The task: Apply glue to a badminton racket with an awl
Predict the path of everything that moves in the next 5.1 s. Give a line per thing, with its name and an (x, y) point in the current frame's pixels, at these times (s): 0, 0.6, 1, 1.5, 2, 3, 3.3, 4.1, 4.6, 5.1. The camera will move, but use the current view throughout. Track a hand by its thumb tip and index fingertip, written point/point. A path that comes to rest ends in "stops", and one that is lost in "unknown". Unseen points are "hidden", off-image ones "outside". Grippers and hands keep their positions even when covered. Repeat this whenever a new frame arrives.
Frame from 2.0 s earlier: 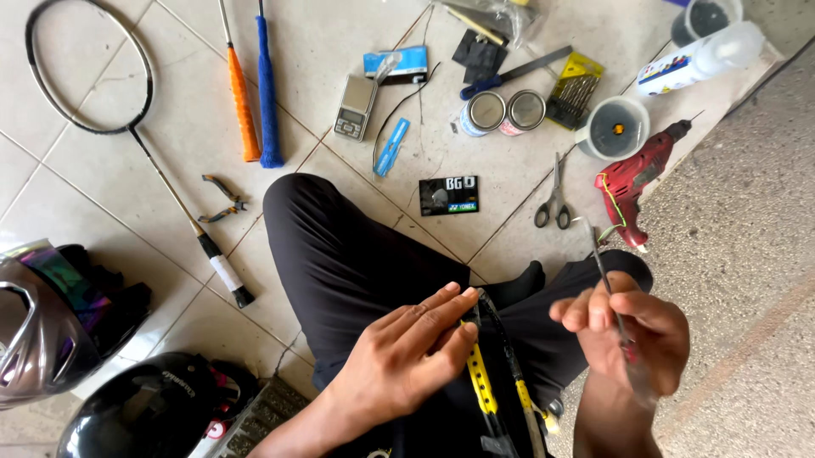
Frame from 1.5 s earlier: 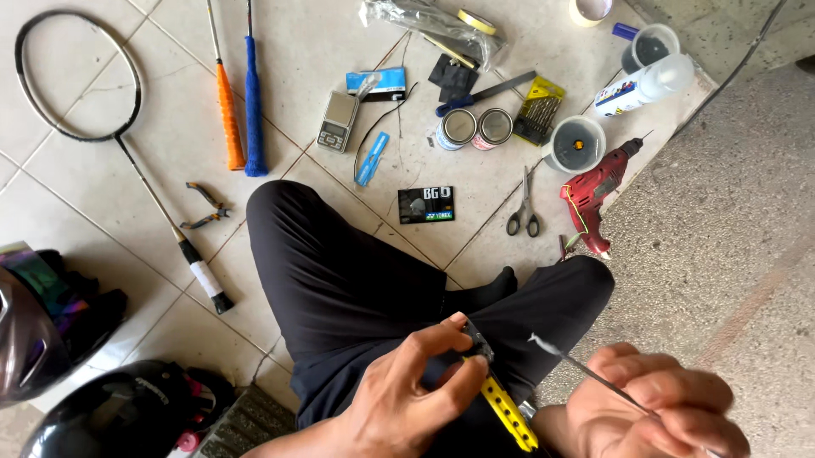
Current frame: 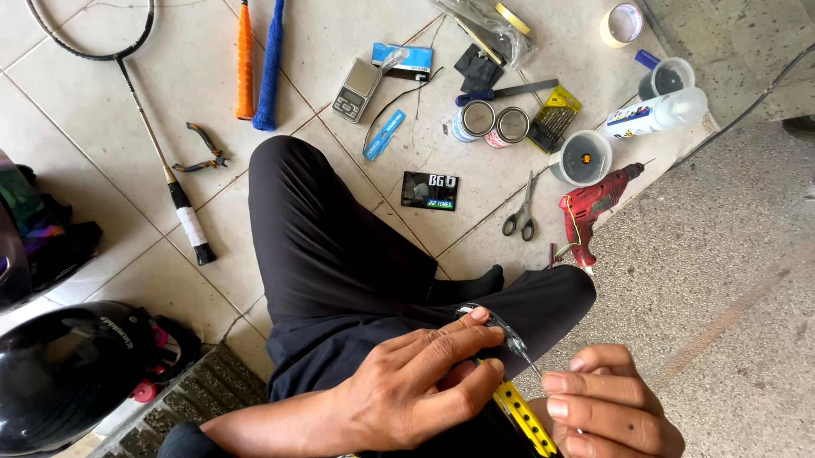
yellow and black badminton racket: (512, 399) (508, 399) (506, 400) (502, 401) (500, 401) (500, 398) (501, 400) (498, 401) stops
awl with clear red handle: (564, 408) (569, 404) (569, 410) (569, 409) (561, 413) (572, 407) (563, 404) (561, 412) (567, 404) (595, 412)
left hand: (475, 365)/(494, 371) (476, 368)/(492, 371) (476, 367)/(491, 371) (470, 367)/(488, 372) (470, 374)/(486, 374) (468, 378)/(487, 367) (469, 377)/(487, 370) (467, 388)/(483, 374) (469, 385)/(481, 368) (462, 386)/(477, 369)
right hand: (566, 432)/(567, 439) (589, 441)/(582, 436) (593, 439)/(576, 452) (593, 443)/(585, 445) (577, 443)/(569, 453) (572, 418)/(569, 413) (551, 400)/(551, 396) (556, 413)/(562, 415) (543, 389)/(566, 396) (645, 429)/(631, 443)

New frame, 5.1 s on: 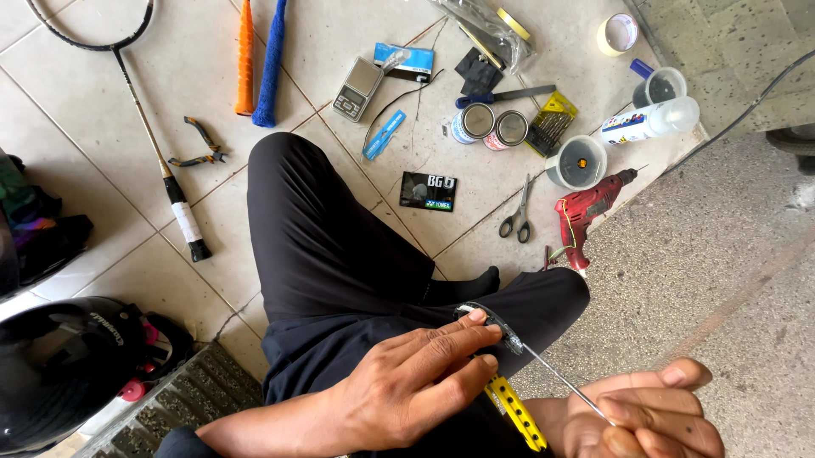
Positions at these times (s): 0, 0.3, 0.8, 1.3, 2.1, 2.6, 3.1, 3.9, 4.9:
yellow and black badminton racket: (504, 394) (504, 394) (505, 397) (505, 398) (504, 396) (501, 393) (502, 396) (503, 394) (418, 322)
awl with clear red handle: (597, 408) (588, 408) (574, 410) (569, 409) (566, 402) (610, 397) (595, 402) (657, 414) (469, 220)
left hand: (473, 381)/(487, 365) (474, 381)/(488, 365) (474, 382)/(488, 366) (477, 383)/(489, 368) (473, 381)/(488, 367) (473, 382)/(485, 363) (472, 383)/(485, 365) (466, 368)/(478, 351) (383, 190)/(397, 176)
right hand: (646, 425)/(633, 439) (616, 431)/(618, 427) (587, 426)/(587, 426) (600, 439)/(580, 432) (551, 400)/(556, 404) (621, 392)/(639, 408) (585, 395)/(597, 404) (650, 388)/(661, 404) (460, 211)/(465, 205)

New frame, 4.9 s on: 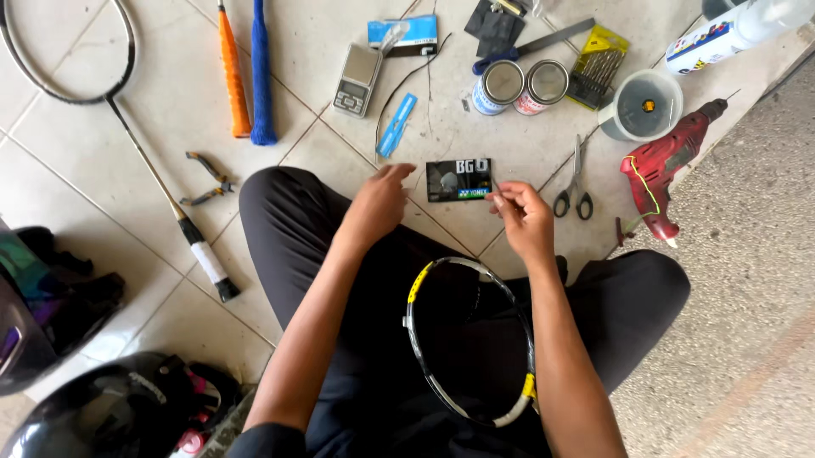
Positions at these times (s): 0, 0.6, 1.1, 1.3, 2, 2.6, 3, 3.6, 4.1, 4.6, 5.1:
yellow and black badminton racket: (471, 343) (471, 343) (471, 343) (471, 343) (471, 343) (498, 354) (583, 425) (634, 452) (608, 456) outside outside
awl with clear red handle: (509, 206) (509, 198) (510, 196) (508, 195) (510, 191) (521, 184) (559, 202) outside outside outside outside
black Yonex BG card: (458, 179) (466, 139) (486, 133) (484, 139) (460, 142) (456, 149) stops
left hand: (401, 191)/(414, 172) (440, 155)/(435, 147) (446, 147)/(450, 127) (445, 149)/(451, 130) (441, 147)/(429, 119) (488, 310)/(458, 253) outside/(560, 338) (617, 423)/(619, 399) (578, 413)/(594, 421) (588, 432)/(600, 426) (592, 454)/(611, 442)
right hand: (496, 198)/(501, 189) (500, 193)/(502, 185) (508, 188)/(498, 180) (508, 190)/(496, 181) (506, 192)/(504, 181) (521, 188)/(518, 183) (573, 226)/(562, 181) outside outside outside outside

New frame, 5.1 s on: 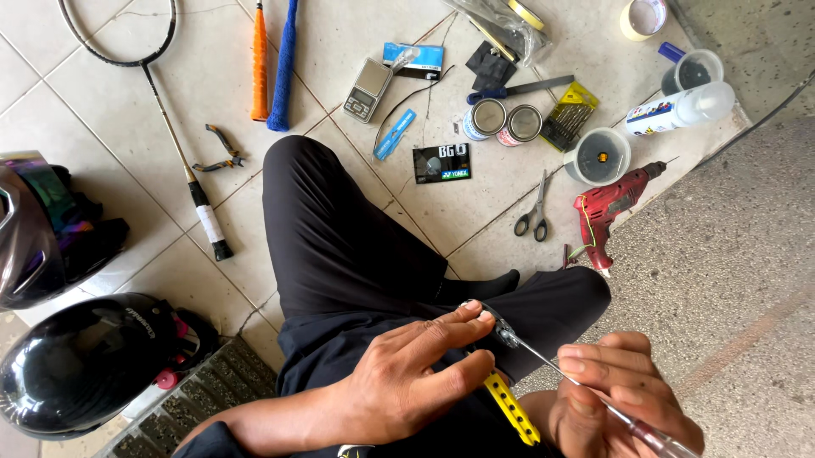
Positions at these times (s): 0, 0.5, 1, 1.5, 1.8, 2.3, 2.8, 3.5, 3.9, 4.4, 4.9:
awl with clear red handle: (599, 402) (588, 397) (589, 407) (579, 398) (580, 403) (573, 409) (544, 416) (561, 413) (546, 421) (565, 427) (558, 426)
left hand: (471, 365)/(484, 361) (464, 368)/(481, 363) (471, 372)/(483, 363) (467, 371)/(480, 368) (464, 379)/(477, 369) stops
right hand: (596, 390)/(630, 400) (585, 384)/(610, 396) (606, 418)/(630, 428) (562, 371)/(575, 380) (601, 412)/(623, 428) (581, 403)/(606, 421) (524, 404)/(539, 420) (567, 413)/(580, 428) (550, 417)/(548, 443) (593, 455)/outside outside

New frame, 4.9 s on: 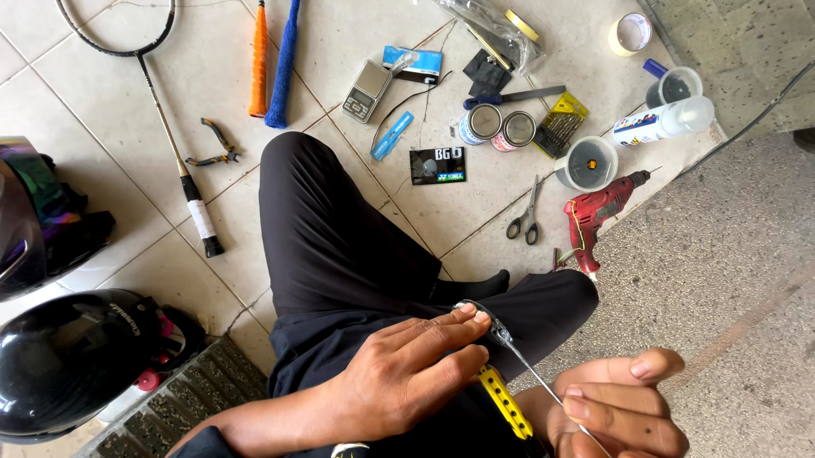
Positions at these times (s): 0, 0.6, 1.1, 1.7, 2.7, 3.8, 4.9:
yellow and black badminton racket: (498, 394) (498, 397) (494, 397) (494, 399) (492, 401) (492, 402) (504, 325)
awl with clear red handle: (567, 410) (569, 400) (562, 402) (564, 411) (559, 413) (552, 401) (577, 246)
left hand: (472, 368)/(481, 355) (471, 373)/(480, 358) (464, 368)/(475, 358) (462, 369)/(474, 360) (466, 371)/(473, 361) (461, 372)/(473, 360) (502, 319)/(479, 264)
right hand: (604, 449)/(610, 449) (577, 400)/(600, 421) (576, 423)/(594, 429) (596, 449)/(592, 452) (584, 446)/(562, 452) (557, 418)/(564, 414) (570, 232)/(580, 220)

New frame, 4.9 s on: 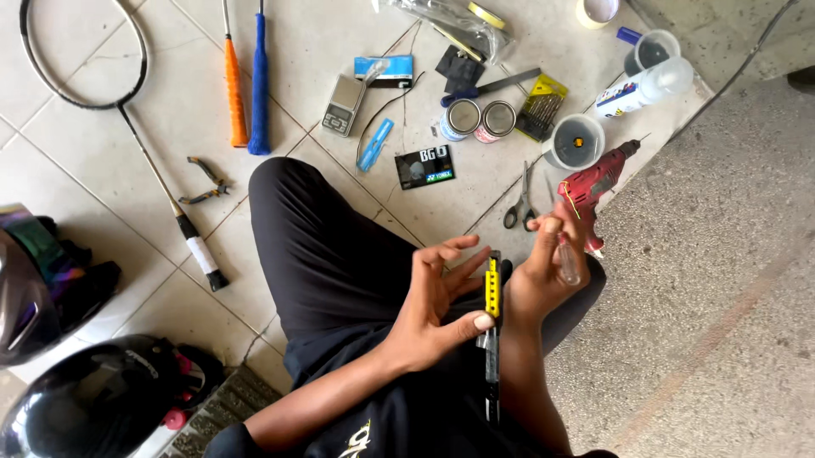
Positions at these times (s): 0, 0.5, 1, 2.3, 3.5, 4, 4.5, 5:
yellow and black badminton racket: (493, 324) (486, 312) (468, 305) (419, 307) (412, 285) (413, 286) (413, 283) (428, 308)
awl with clear red handle: (560, 233) (547, 206) (525, 259) (467, 278) (442, 203) (440, 199) (438, 198) (456, 209)
left hand: (489, 319)/(461, 267) (500, 308)/(463, 248) (419, 253)/(419, 220) (437, 248)/(442, 171) (402, 194)/(396, 180) (402, 192)/(396, 181) (403, 191)/(397, 181) (424, 219)/(430, 224)
right hand: (551, 220)/(559, 206) (539, 194)/(543, 182) (495, 266)/(506, 225) (403, 350)/(470, 249) (439, 198)/(432, 191) (439, 200)/(430, 190) (437, 199)/(429, 190) (456, 210)/(452, 206)

